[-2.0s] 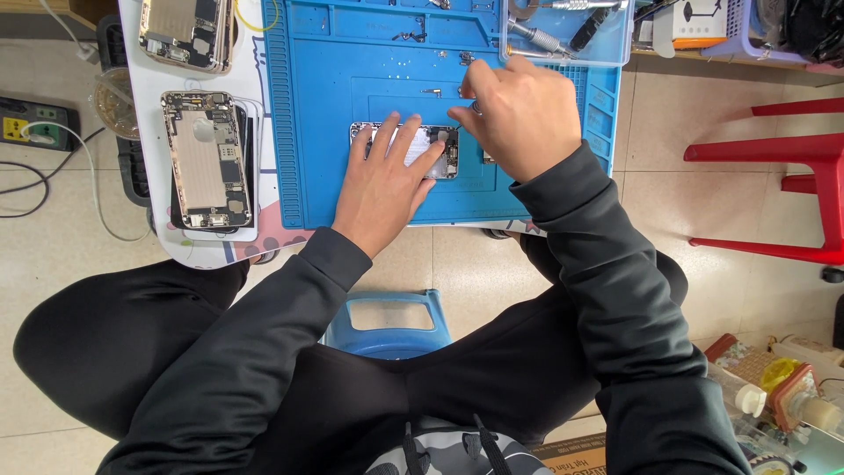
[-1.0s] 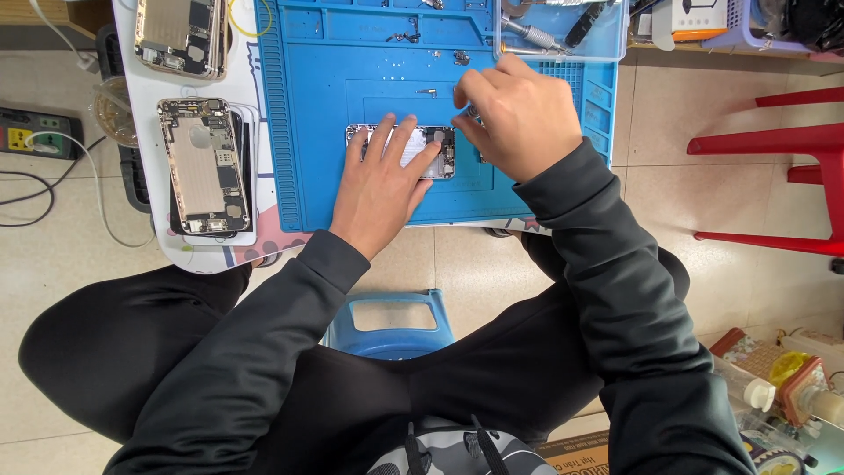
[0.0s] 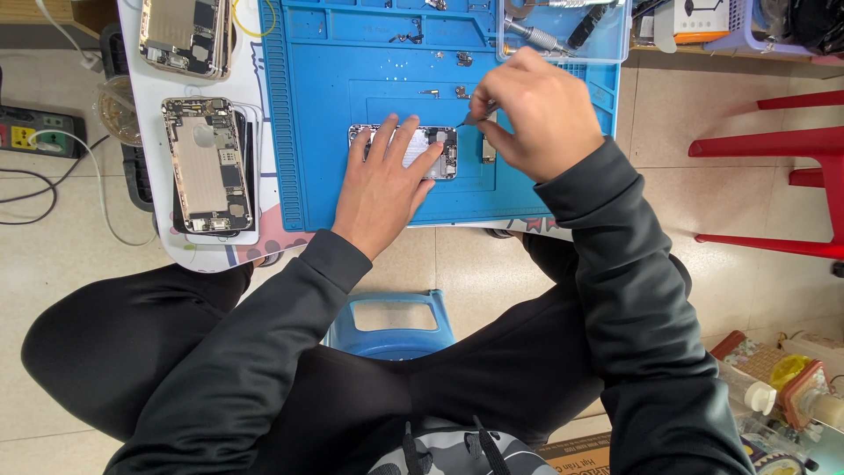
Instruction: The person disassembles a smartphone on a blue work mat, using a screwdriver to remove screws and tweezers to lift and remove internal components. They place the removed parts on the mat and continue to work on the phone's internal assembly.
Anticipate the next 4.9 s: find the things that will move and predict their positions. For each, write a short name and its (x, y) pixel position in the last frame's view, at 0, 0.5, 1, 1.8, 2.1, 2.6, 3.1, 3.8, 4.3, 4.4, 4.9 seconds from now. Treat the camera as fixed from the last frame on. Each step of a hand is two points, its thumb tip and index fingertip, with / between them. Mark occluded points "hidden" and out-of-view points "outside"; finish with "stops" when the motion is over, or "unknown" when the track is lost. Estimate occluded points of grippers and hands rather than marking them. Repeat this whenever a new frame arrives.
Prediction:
silver precision screwdriver: (491, 110) (600, 17) (570, 27) (562, 33) stops
curved metal tweezers: hidden (575, 134) (575, 134) (575, 134) (611, 117) (583, 122) (565, 129) (502, 156) (488, 159) stops
left hand: (431, 179)/(436, 145) (432, 178)/(431, 138) (433, 179)/(424, 139) (419, 185)/(427, 146) (421, 184)/(426, 145) (421, 180)/(427, 140) (416, 181)/(427, 138) (423, 175)/(427, 137) stops
right hand: (488, 117)/(483, 112) (584, 7)/(597, 2) (570, 28)/(567, 16) (569, 141)/(578, 136) (580, 128)/(595, 121) (568, 147)/(596, 113) (556, 136)/(565, 112) (477, 153)/(479, 151) (466, 156)/(466, 153) stops

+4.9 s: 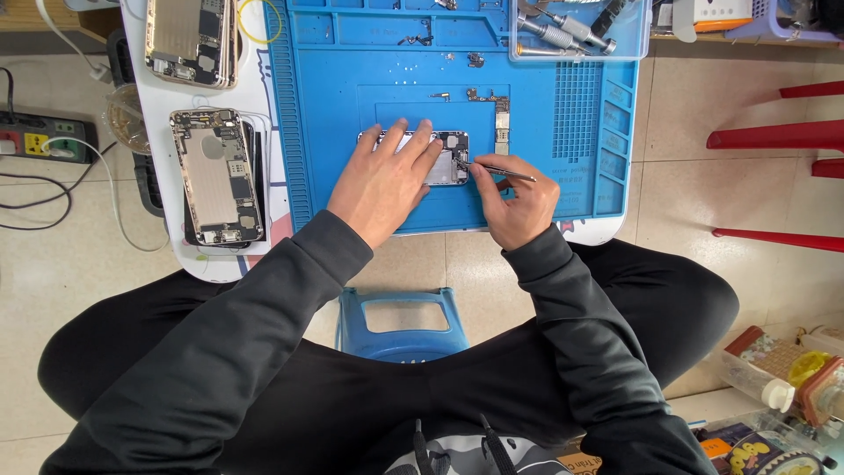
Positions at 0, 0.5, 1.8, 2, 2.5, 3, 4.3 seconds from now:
curved metal tweezers: (502, 173) (507, 169) (504, 174) (505, 172) (508, 170) (534, 164) (545, 246)
opened phone with silver interior: (413, 158) (413, 159) (414, 158) (414, 160) (413, 159) (415, 158) (431, 162)
left hand: (445, 178)/(437, 137) (444, 177)/(438, 136) (447, 177)/(439, 133) (446, 176)/(439, 134) (445, 178)/(439, 136) (436, 185)/(441, 144) (470, 195)/(476, 197)
right hand: (479, 163)/(477, 159) (483, 163)/(478, 160) (480, 165)/(472, 161) (482, 162)/(474, 160) (481, 162)/(475, 162) (506, 157)/(498, 157) (504, 220)/(502, 226)

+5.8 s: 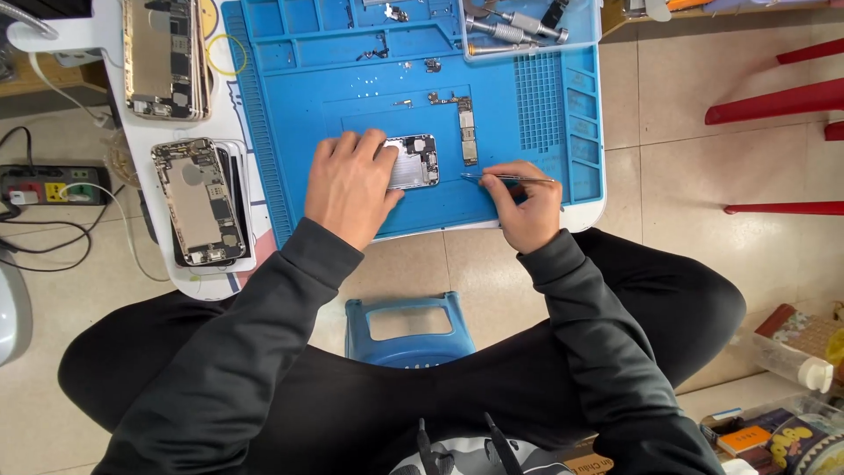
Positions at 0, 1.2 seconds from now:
curved metal tweezers: (512, 179) (451, 184)
right hand: (489, 172)/(484, 171) (422, 178)/(424, 174)

